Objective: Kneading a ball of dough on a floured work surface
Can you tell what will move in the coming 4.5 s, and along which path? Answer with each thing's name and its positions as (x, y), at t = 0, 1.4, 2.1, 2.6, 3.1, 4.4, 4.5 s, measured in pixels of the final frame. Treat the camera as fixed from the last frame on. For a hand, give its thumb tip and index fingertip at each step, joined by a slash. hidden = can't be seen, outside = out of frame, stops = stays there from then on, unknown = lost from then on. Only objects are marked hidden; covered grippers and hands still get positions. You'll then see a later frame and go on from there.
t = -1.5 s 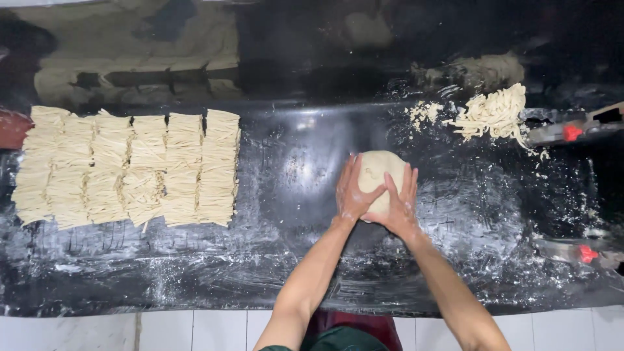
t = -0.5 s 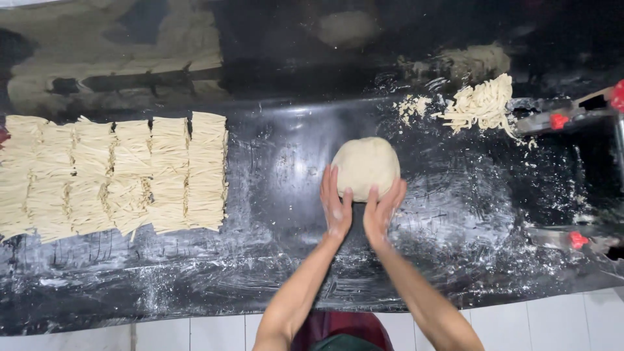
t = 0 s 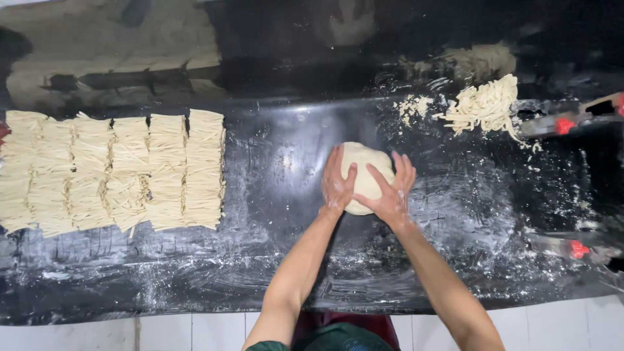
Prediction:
ball of pale dough: (362, 177) (360, 189) (352, 149) (351, 175) (353, 180) stops
left hand: (355, 165)/(343, 146) (341, 182)/(331, 167) (325, 122)/(332, 121) (321, 146)/(320, 142) (348, 182)/(330, 162) (331, 180)/(323, 161) (344, 191)/(326, 170)
right hand: (352, 195)/(367, 167) (351, 205)/(370, 177) (357, 121)/(360, 118) (367, 186)/(380, 178) (354, 190)/(364, 163) (351, 209)/(375, 192) (356, 220)/(366, 206)

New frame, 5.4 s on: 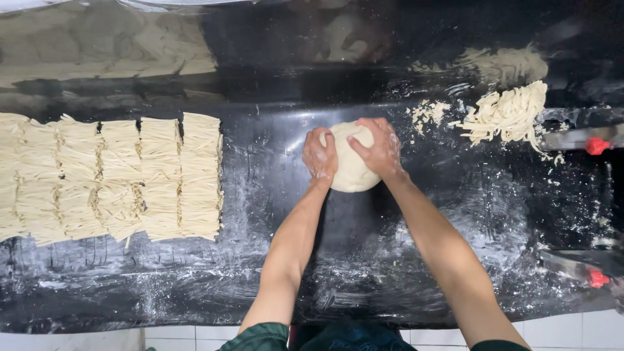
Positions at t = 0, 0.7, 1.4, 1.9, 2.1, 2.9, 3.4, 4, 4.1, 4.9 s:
ball of pale dough: (352, 157) (351, 200) (349, 183) (351, 163) (349, 169) (345, 202) (336, 169) (337, 168) (342, 180) (345, 176)
left hand: (328, 133)/(328, 132) (348, 203)/(331, 182) (341, 172)/(330, 150) (327, 136)/(329, 135) (323, 139)/(327, 137) (340, 208)/(325, 186) (320, 153)/(320, 143) (311, 141)/(313, 138) (312, 153)/(313, 144) (326, 145)/(328, 151)
right hand: (348, 139)/(355, 124) (369, 184)/(372, 191) (350, 178)/(367, 157) (351, 132)/(360, 130) (359, 137)/(364, 142) (347, 210)/(364, 188) (337, 153)/(348, 137) (363, 141)/(364, 147) (375, 161)/(372, 166) (346, 160)/(360, 141)

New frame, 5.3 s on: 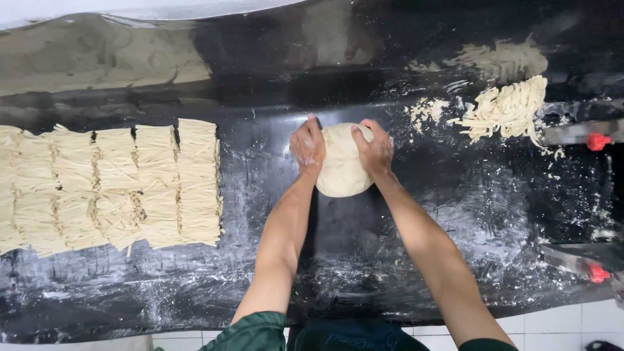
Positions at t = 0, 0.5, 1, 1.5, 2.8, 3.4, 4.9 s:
ball of pale dough: (344, 160) (337, 170) (356, 194) (346, 182) (342, 205) (346, 185) (345, 188)
left hand: (311, 116)/(316, 132) (318, 103)/(319, 120) (348, 192)/(331, 168) (346, 174)/(315, 160) (357, 222)/(325, 192) (349, 169)/(319, 149) (344, 204)/(316, 180)
right hand: (352, 127)/(358, 126) (352, 164)/(364, 159) (360, 216)/(375, 213) (347, 173)/(356, 149) (369, 184)/(373, 191) (357, 158)/(359, 171) (381, 189)/(375, 190)

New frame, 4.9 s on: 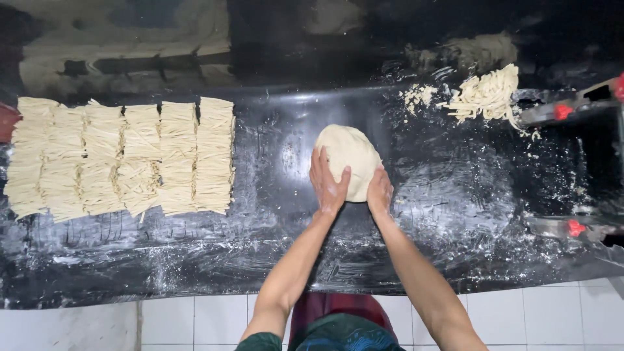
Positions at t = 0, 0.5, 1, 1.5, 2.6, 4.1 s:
ball of pale dough: (349, 163) (348, 152) (345, 139) (343, 134) (346, 175) (347, 160)
left hand: (349, 170)/(325, 147) (335, 141)/(318, 126) (324, 118)/(324, 119) (315, 104)/(317, 115) (344, 173)/(324, 152) (333, 126)/(330, 126)
right hand: (381, 167)/(375, 172) (358, 138)/(366, 121) (354, 109)/(357, 113) (360, 100)/(359, 110) (357, 176)/(364, 155) (369, 130)/(370, 140)

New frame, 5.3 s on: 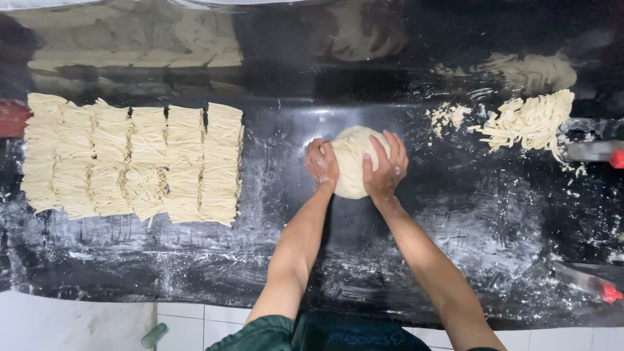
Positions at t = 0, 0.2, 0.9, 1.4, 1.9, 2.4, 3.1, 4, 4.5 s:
ball of pale dough: (357, 162) (352, 155) (348, 153) (354, 208) (358, 190) (359, 171) (361, 184) (358, 189) (355, 170)
left hand: (325, 141)/(327, 148) (318, 127)/(322, 137) (314, 132)/(322, 145) (362, 233)/(336, 207) (355, 188)/(340, 161) (345, 151)/(341, 141) (336, 157)/(337, 166) (346, 185)/(331, 161) (330, 155)/(331, 142)
right hand: (365, 154)/(370, 137) (339, 167)/(351, 140) (351, 128)/(361, 133) (364, 191)/(375, 189) (354, 201)/(372, 173) (368, 148)/(373, 147) (389, 156)/(389, 163) (359, 189)/(375, 165) (375, 147)/(374, 139)

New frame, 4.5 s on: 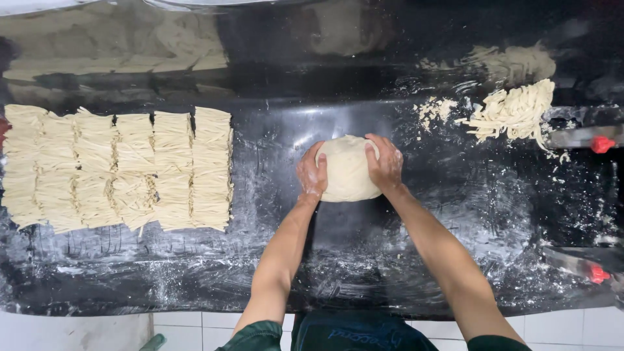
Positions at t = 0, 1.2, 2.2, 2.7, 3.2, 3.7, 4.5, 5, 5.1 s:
ball of pale dough: (348, 169) (349, 213) (353, 170) (354, 200) (354, 208) (360, 176) (354, 209) (353, 218) (353, 212)
left hand: (322, 155)/(323, 142) (334, 222)/(315, 197) (321, 150)/(324, 149) (328, 170)/(326, 173) (349, 241)/(351, 186) (357, 199)/(355, 145) (358, 246)/(347, 206) (347, 245)/(344, 188) (347, 233)/(341, 183)
right hand: (367, 144)/(365, 136) (357, 222)/(376, 199) (373, 139)/(374, 146) (379, 175)/(378, 183) (356, 243)/(371, 194) (358, 200)/(363, 148) (360, 239)/(366, 203) (352, 252)/(370, 196) (353, 247)/(368, 189)

